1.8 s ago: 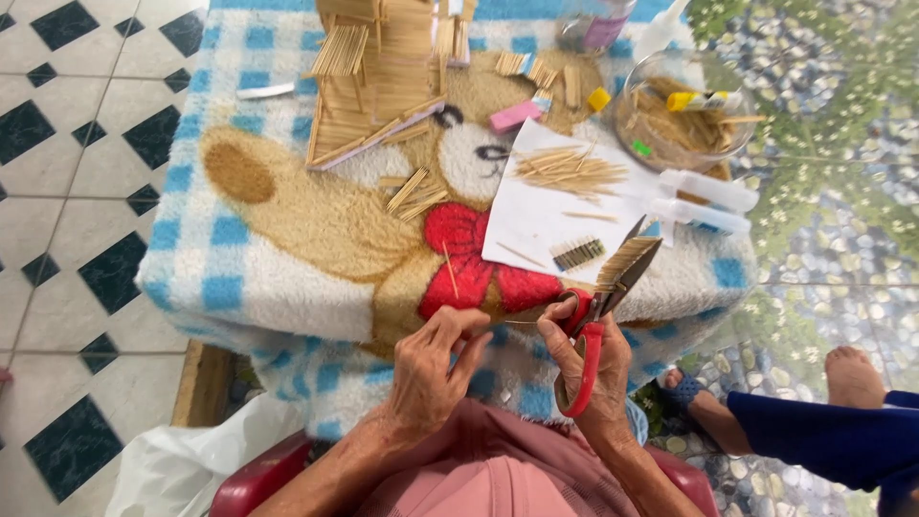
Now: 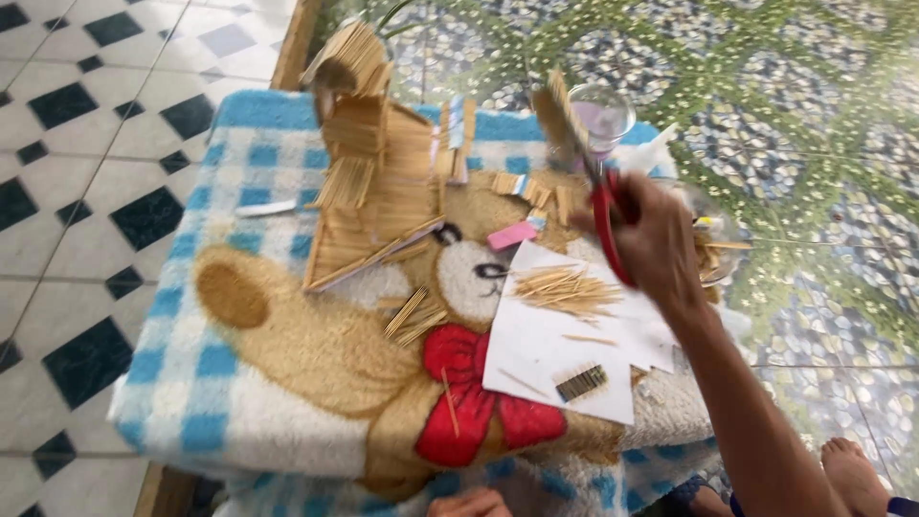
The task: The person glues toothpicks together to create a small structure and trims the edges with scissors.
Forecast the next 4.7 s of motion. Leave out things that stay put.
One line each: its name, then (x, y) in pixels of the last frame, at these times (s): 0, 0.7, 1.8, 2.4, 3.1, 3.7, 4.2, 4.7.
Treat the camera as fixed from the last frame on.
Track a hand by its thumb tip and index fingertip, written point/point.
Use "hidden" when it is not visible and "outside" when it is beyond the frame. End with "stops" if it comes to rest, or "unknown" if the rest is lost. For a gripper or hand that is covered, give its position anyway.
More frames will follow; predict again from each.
red-handled scissors: (599, 187) (511, 490) (494, 495) stops
glued toothpick panel: (556, 112) (469, 411) (447, 439) stops
left hand: (479, 496)/(487, 499) (450, 492)/(446, 453) (460, 484)/(447, 446) (447, 470)/(438, 445) (442, 468)/(435, 445) (455, 479)/(444, 444) stops
right hand: (569, 222)/(601, 212) outside/(509, 494) outside outside outside outside outside/(486, 504) outside/(492, 502)

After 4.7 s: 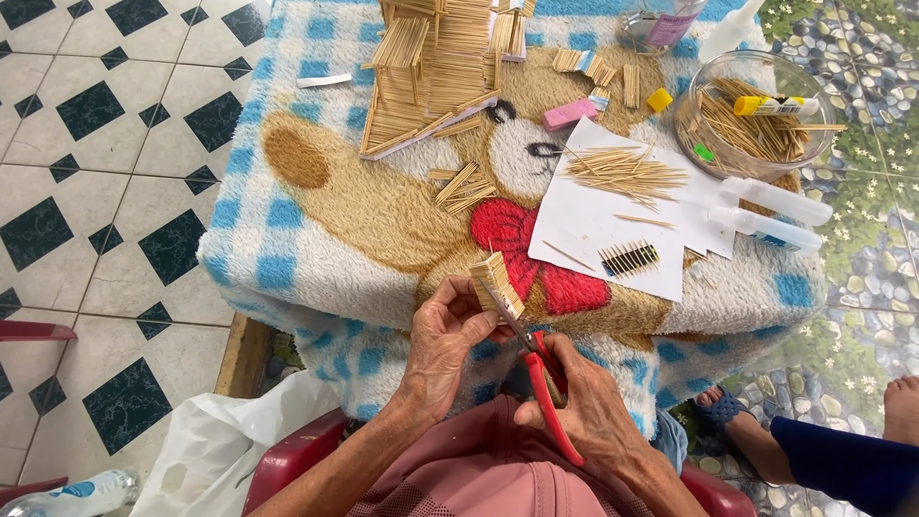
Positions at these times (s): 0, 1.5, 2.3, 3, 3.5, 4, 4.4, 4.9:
glued toothpick panel: (495, 287) (473, 278) (472, 272) (472, 271) (466, 263) (464, 262) (464, 262) (472, 271)
left hand: (499, 320)/(492, 294) (482, 313)/(467, 279) (472, 300)/(465, 276) (476, 307)/(468, 273) (471, 300)/(464, 269) (465, 298)/(456, 263) (462, 295)/(458, 268) (477, 307)/(466, 266)
right hand: (515, 417)/(533, 361) (534, 409)/(523, 388) (551, 402)/(528, 393) (552, 412)/(523, 398) (550, 415)/(524, 401) (553, 413)/(523, 396) (547, 404)/(524, 393) (551, 411)/(525, 395)

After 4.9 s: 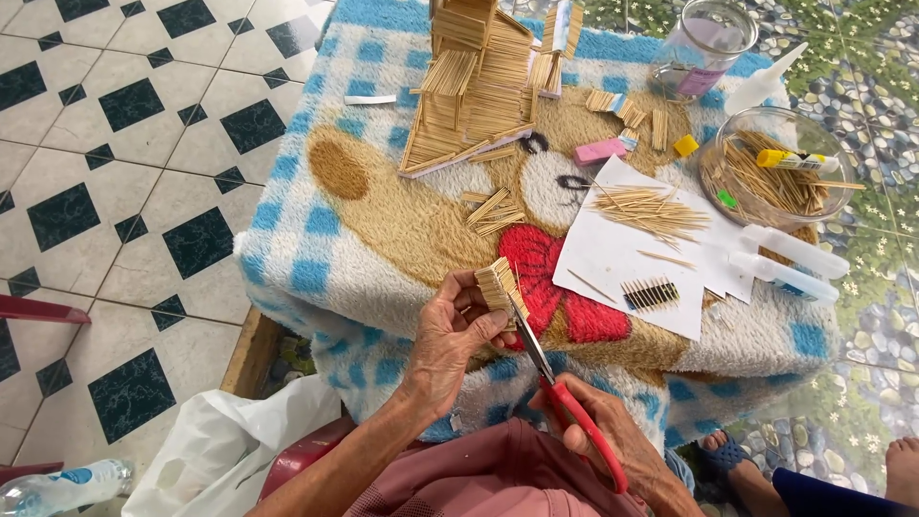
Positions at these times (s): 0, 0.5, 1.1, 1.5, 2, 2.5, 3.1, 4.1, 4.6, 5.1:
glued toothpick panel: (500, 289) (497, 288) (514, 300) (517, 315) (515, 311) (511, 304) stops
left hand: (503, 323)/(493, 283) (506, 319)/(492, 279) (513, 332)/(503, 283) (514, 344)/(509, 307) (511, 339)/(509, 306) (514, 334)/(504, 296) (516, 338)/(506, 286) (513, 334)/(504, 289) (510, 324)/(509, 293) (512, 306)/(509, 276)
right hand: (571, 432)/(539, 416) (571, 441)/(528, 414) (579, 446)/(534, 403) (587, 451)/(532, 402) (587, 450)/(529, 401) (576, 443)/(531, 402) (583, 442)/(528, 399) (565, 428)/(544, 411) (559, 420)/(541, 407) (557, 412)/(545, 406)

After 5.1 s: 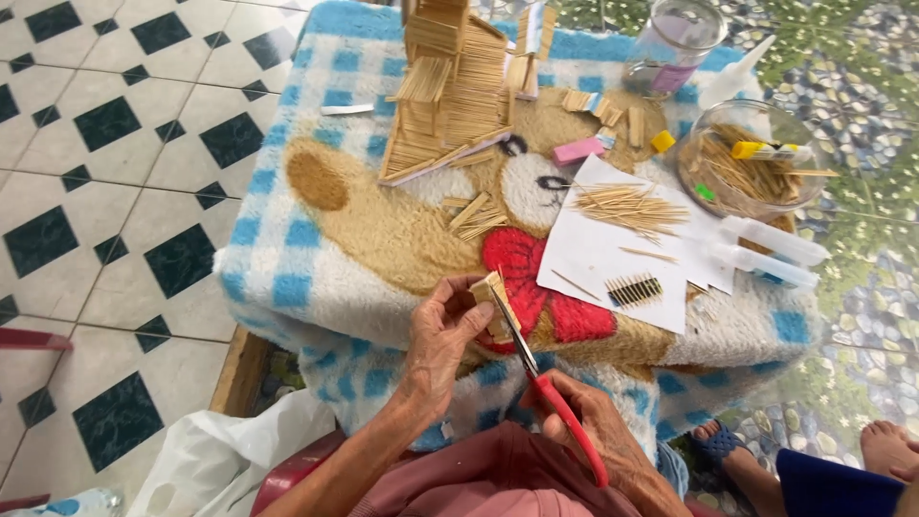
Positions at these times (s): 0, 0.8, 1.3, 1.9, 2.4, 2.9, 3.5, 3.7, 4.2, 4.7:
red-handled scissors: (537, 378) (680, 292) (720, 286) (713, 303) (705, 316) (702, 311) (713, 302) (711, 297) (698, 305) (696, 305)
glued toothpick panel: (492, 302) (665, 220) (700, 212) (699, 222) (696, 226) (686, 230) (692, 238) (692, 232) stops
left hand: (493, 309)/(489, 279) (657, 217)/(673, 185) (695, 217)/(715, 184) (692, 229)/(721, 201) (690, 234)/(719, 208) (682, 233)/(708, 215) (688, 239)/(718, 223) stops
right hand: (542, 413)/(532, 407) (654, 327)/(641, 339) (706, 328)/(664, 341) (693, 339)/(673, 365) (682, 348)/(672, 372) (718, 362)/(662, 364) (733, 352)/(665, 364) (735, 349)/(662, 362) (710, 353)/(662, 375) (687, 345)/(661, 375)

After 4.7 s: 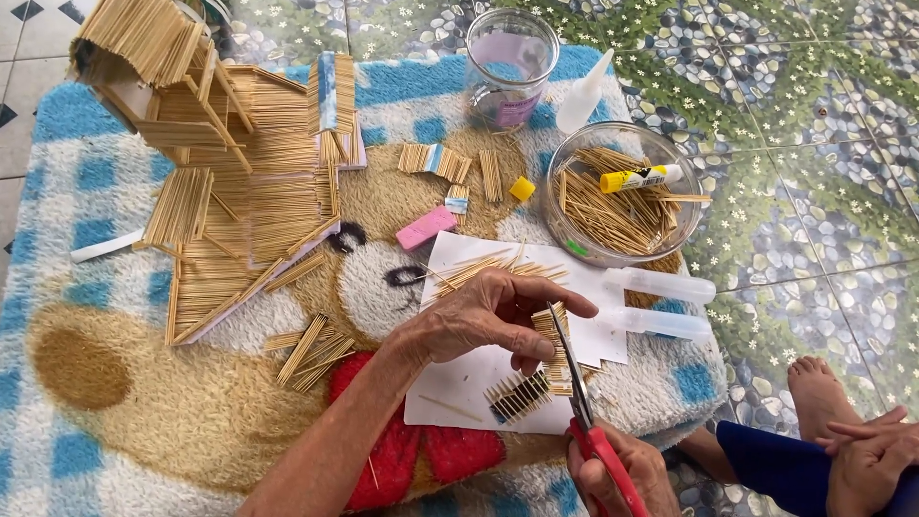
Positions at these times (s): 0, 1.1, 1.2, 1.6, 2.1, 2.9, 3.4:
red-handled scissors: (586, 424) (669, 203) (660, 190) (646, 190) (653, 185) stops
glued toothpick panel: (553, 345) (551, 309) (547, 305) (545, 300) (548, 299) stops
left hand: (547, 358)/(587, 312) (550, 320)/(562, 294) (547, 317)/(559, 291) (544, 303)/(554, 279) (552, 311)/(565, 273) stops
right hand: (588, 461)/(572, 473) (676, 248)/(692, 209) (662, 225)/(680, 188) (653, 219)/(668, 180) (587, 306)/(577, 290) (623, 351)/(622, 337) (581, 345)/(584, 342)

